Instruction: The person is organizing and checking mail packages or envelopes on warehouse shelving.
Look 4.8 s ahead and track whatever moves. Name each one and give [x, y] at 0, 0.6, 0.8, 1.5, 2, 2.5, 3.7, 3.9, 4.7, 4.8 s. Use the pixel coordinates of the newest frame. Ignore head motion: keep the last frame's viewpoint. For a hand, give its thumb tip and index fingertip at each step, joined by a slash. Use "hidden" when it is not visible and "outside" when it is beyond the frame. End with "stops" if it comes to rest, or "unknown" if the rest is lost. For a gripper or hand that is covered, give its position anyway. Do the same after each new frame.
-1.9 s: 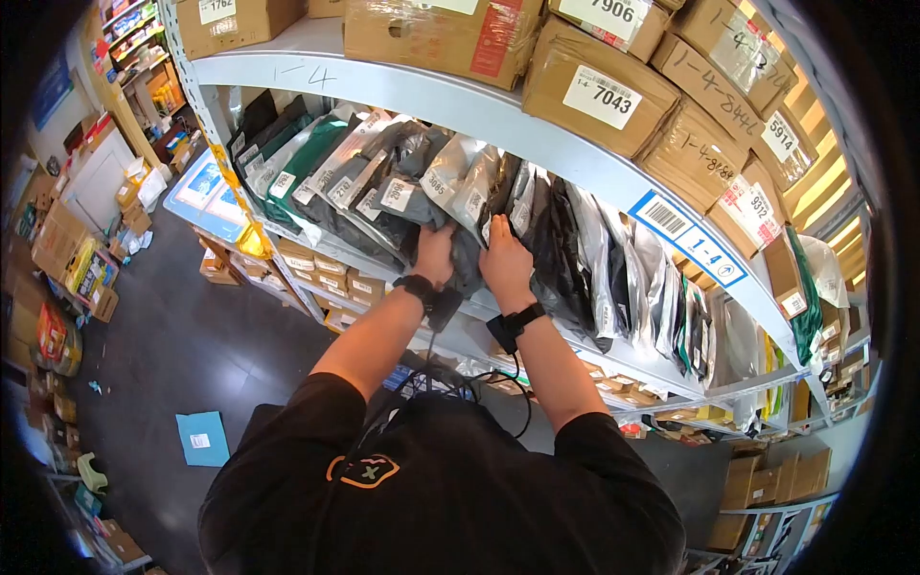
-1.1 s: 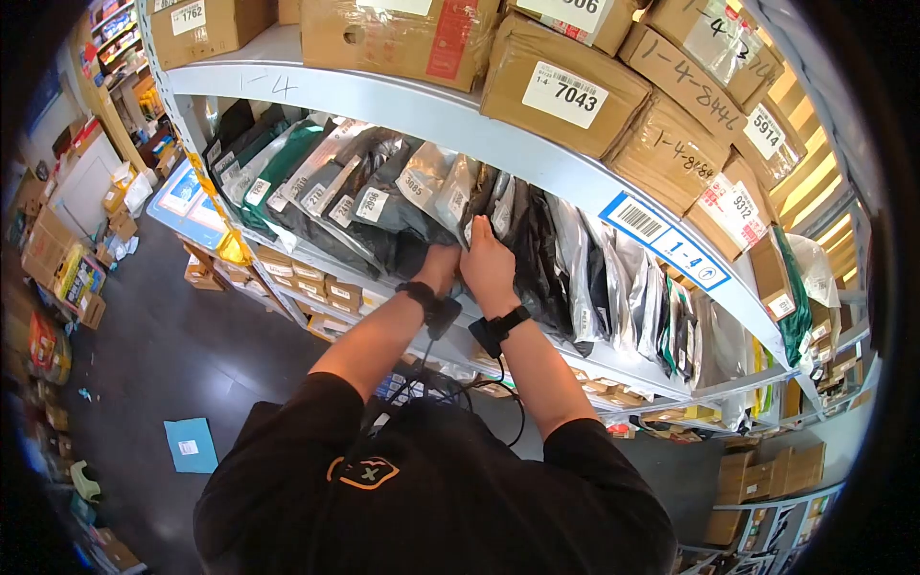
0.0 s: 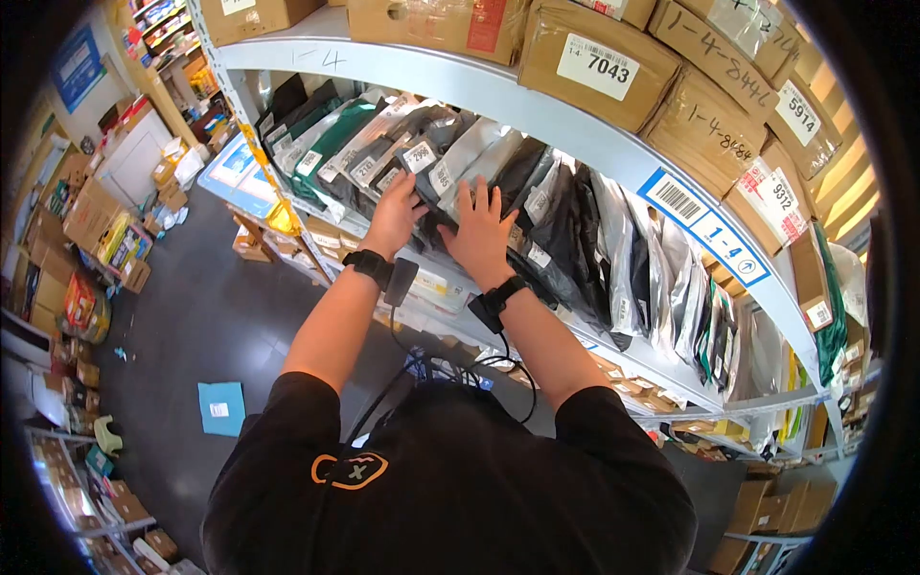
dark mailer bag labeled 2419: [395, 165] [401, 165] [402, 163] [406, 155] [413, 140] [401, 150] [396, 149] [395, 149] [415, 141] [416, 141]
gray mailer bag labeled 2148: [371, 161] [371, 161] [371, 161] [371, 161] [371, 161] [371, 161] [372, 140] [371, 140] [378, 171] [378, 171]
left hand: [411, 176]/[422, 167] [409, 215]/[395, 200] [420, 214]/[411, 197] [404, 208]/[412, 189] [410, 187]/[419, 162] [407, 179]/[415, 167] [381, 164]/[387, 154] [372, 158]/[384, 152] [378, 207]/[377, 199] [379, 205]/[374, 192]
right hand: [446, 230]/[465, 183] [450, 217]/[469, 171] [449, 217]/[463, 172] [467, 214]/[466, 171] [449, 212]/[457, 171] [414, 208]/[428, 163] [393, 203]/[404, 161] [389, 196]/[401, 159] [412, 177]/[425, 152] [412, 178]/[427, 151]

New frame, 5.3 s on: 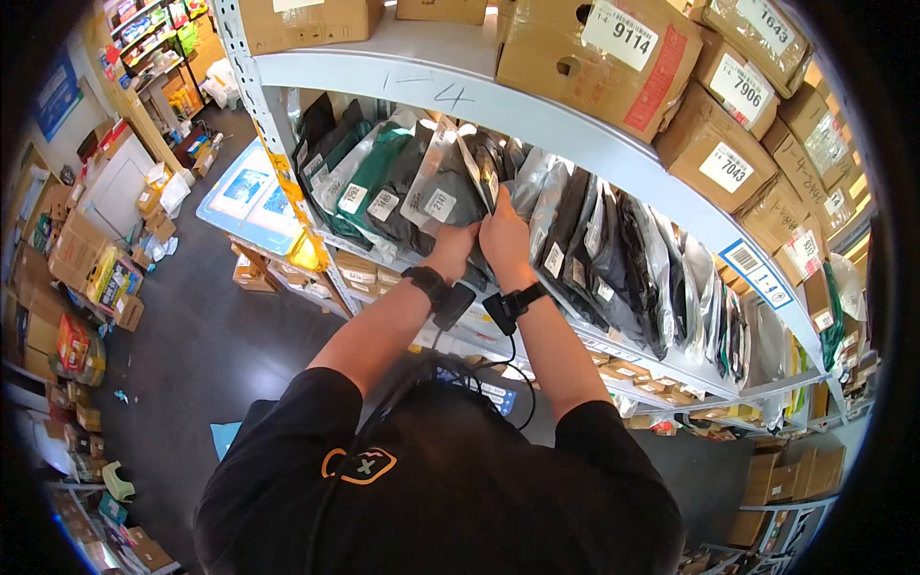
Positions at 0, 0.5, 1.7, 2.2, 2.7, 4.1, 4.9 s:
dark mailer bag labeled 2419: [487, 172] [492, 168] [456, 182] [456, 184] [456, 182] [455, 172] [474, 167]
gray mailer bag labeled 2148: [450, 201] [462, 189] [427, 174] [428, 177] [424, 173] [422, 174] [457, 166]
translucent pinkish-gray mailer bag: [428, 172] [428, 172] [428, 172] [428, 172] [408, 163] [403, 173] [437, 172]
left hand: [477, 240]/[480, 216] [471, 209]/[469, 196] [423, 209]/[427, 190] [433, 231]/[439, 209] [417, 148]/[417, 145] [432, 137]/[425, 150] [427, 202]/[437, 179]
right hand: [492, 214]/[500, 192] [494, 214]/[508, 186] [457, 222]/[466, 197] [455, 225]/[464, 197] [446, 229]/[465, 184] [422, 229]/[443, 180] [466, 209]/[480, 173]

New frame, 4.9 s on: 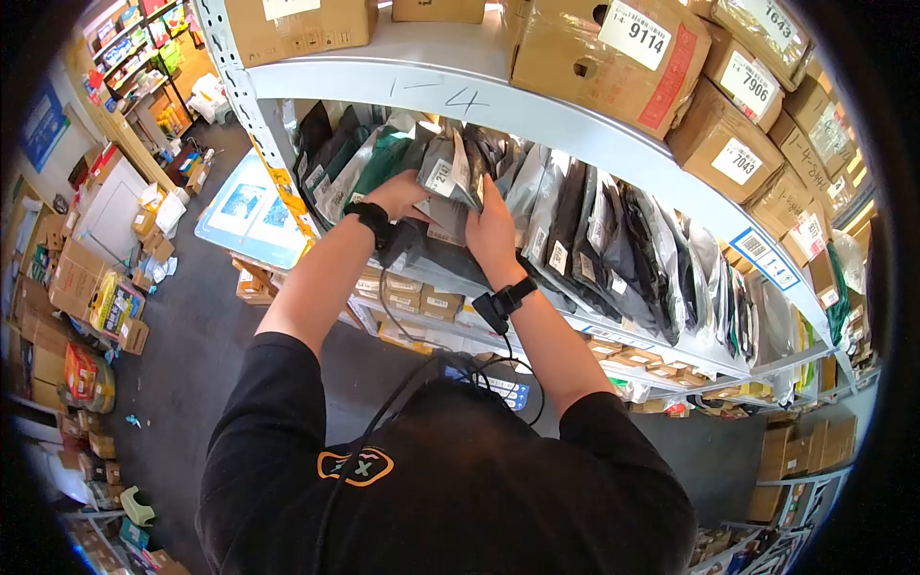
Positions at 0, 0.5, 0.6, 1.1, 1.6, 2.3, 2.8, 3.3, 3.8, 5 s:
dark mailer bag labeled 2419: [480, 168] [465, 172] [461, 171] [454, 176] [463, 167] [465, 168] [467, 168] [452, 176] [453, 177] hidden
gray mailer bag labeled 2148: [463, 168] [441, 165] [439, 164] [428, 174] [445, 167] [453, 165] [439, 177] [427, 181] [428, 183] [416, 180]
translucent pinkish-gray mailer bag: [443, 175] [425, 168] [422, 166] [397, 152] [425, 149] [443, 160] [406, 153] stops
dark mailer bag labeled 1486: [397, 210] [397, 210] [397, 210] [397, 210] [390, 205] [413, 162] [392, 148] [377, 168] [376, 171] [369, 180]
left hand: [435, 207]/[442, 182] [417, 159]/[428, 156] [408, 163]/[420, 159] [398, 162]/[403, 154] [383, 142]/[400, 148] [418, 188]/[412, 179] [402, 157]/[401, 161] [388, 157]/[384, 160] [389, 170]/[374, 157] [344, 175]/[352, 168]
right hand: [475, 212]/[487, 174] [460, 224]/[462, 179] [456, 228]/[457, 180] [453, 230]/[448, 186] [439, 207]/[458, 170] [446, 203]/[467, 170] [457, 220]/[453, 179] [442, 228]/[441, 187] [443, 226]/[441, 190] [395, 242]/[405, 184]

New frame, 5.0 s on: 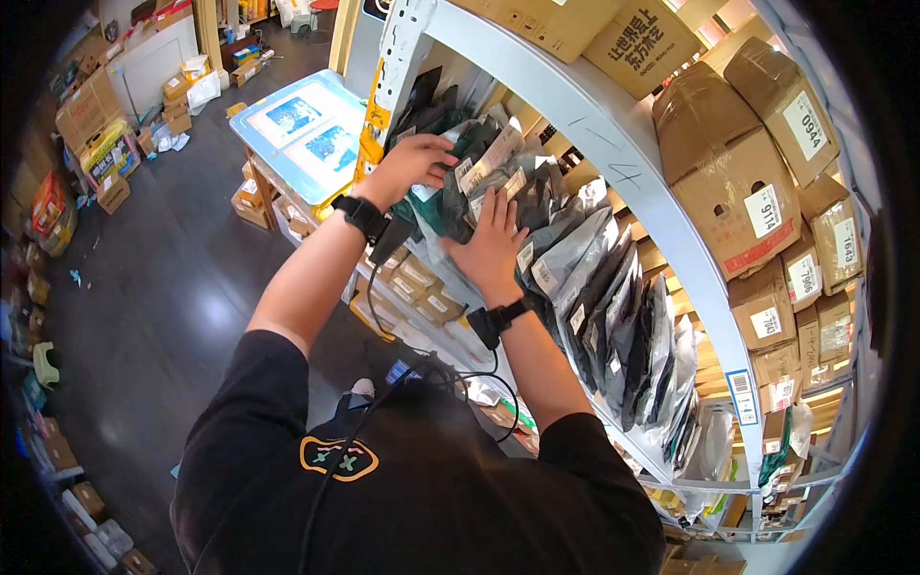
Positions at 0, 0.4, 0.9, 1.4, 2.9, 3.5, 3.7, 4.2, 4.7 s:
dark mailer bag labeled 1486: [463, 170] [459, 169] [459, 169] [443, 169] [467, 167] [473, 149] [471, 150] [478, 150] [465, 145]
green mailer bag: [436, 206] [436, 206] [438, 205] hidden [429, 174] [429, 174] [429, 174] [429, 174] [431, 194]
left hand: [446, 153]/[453, 149] [437, 237]/[426, 222] [441, 217]/[417, 210] [429, 202]/[428, 185] [477, 204]/[471, 183] [483, 167]/[476, 154] [474, 193]/[471, 172] [487, 182]/[492, 170] [414, 209]/[396, 192]
right hand: [455, 239]/[493, 192] [479, 226]/[505, 191] [474, 230]/[503, 193] [459, 233]/[488, 196] [488, 218]/[502, 186] [485, 225]/[500, 185] [485, 227]/[496, 186] [484, 229]/[493, 188] [454, 216]/[488, 176]

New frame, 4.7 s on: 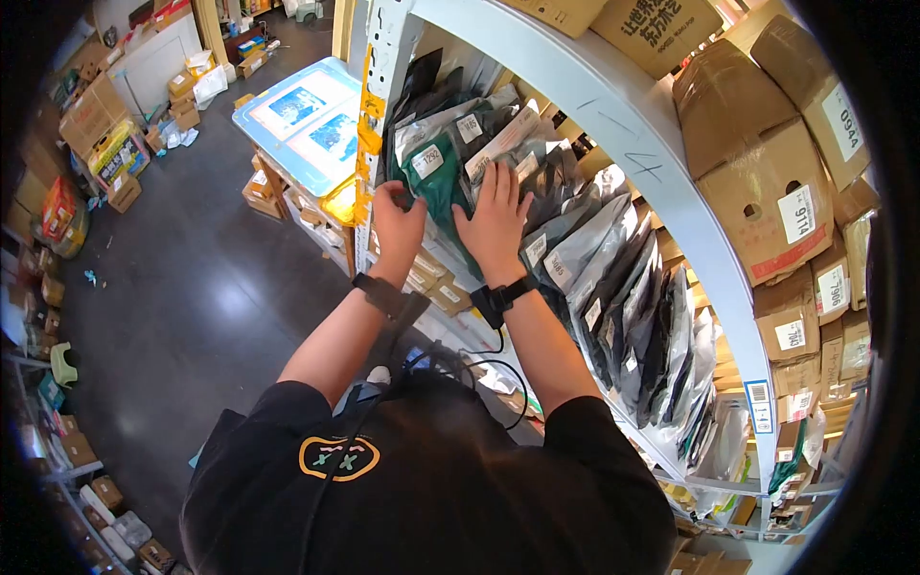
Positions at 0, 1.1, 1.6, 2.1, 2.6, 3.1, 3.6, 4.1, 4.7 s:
green mailer bag: [436, 184] [417, 186] [417, 180] [416, 174] [416, 168] [425, 177] [433, 185] [441, 193] [441, 194]
left hand: [418, 200]/[398, 182] [401, 158]/[398, 158] [415, 159]/[412, 154] [399, 169]/[386, 162] [396, 150]/[386, 148] [409, 171]/[396, 180] [401, 176]/[389, 179] [398, 171]/[389, 174] [395, 168]/[386, 173]
right hand: [460, 207]/[494, 164] [425, 171]/[423, 147] [429, 168]/[435, 141] [430, 174]/[429, 150] [417, 188]/[416, 168] [428, 191]/[428, 188] [427, 220]/[429, 204] [446, 231]/[445, 204] [441, 238]/[440, 232]

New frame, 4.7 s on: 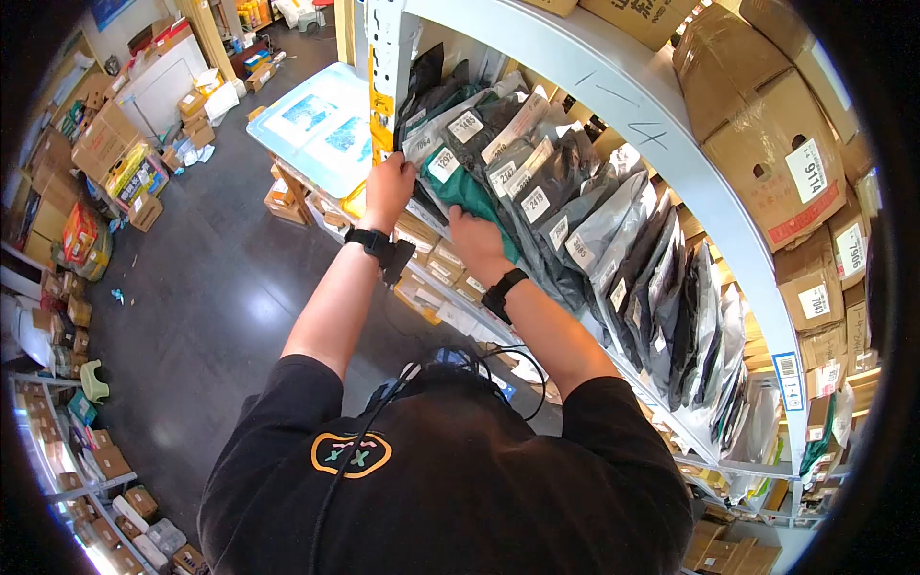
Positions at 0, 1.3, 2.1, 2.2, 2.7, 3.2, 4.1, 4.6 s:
black mailer bag: [423, 79] [423, 79] [423, 79] [423, 79] [423, 79] [423, 79] [423, 79] [407, 99]
left hand: [410, 163]/[402, 169] [423, 169]/[417, 179] [411, 180]/[401, 180] [411, 185]/[401, 188] [434, 193]/[440, 197] [416, 188]/[412, 183] [403, 176]/[398, 167] [403, 157]/[395, 153]
right hand: [461, 228]/[460, 222] [446, 225]/[443, 208] [452, 215]/[454, 202] [449, 215]/[452, 203] [453, 213]/[455, 204] [455, 210]/[453, 202] [449, 220]/[448, 208] [430, 88]/[421, 84]

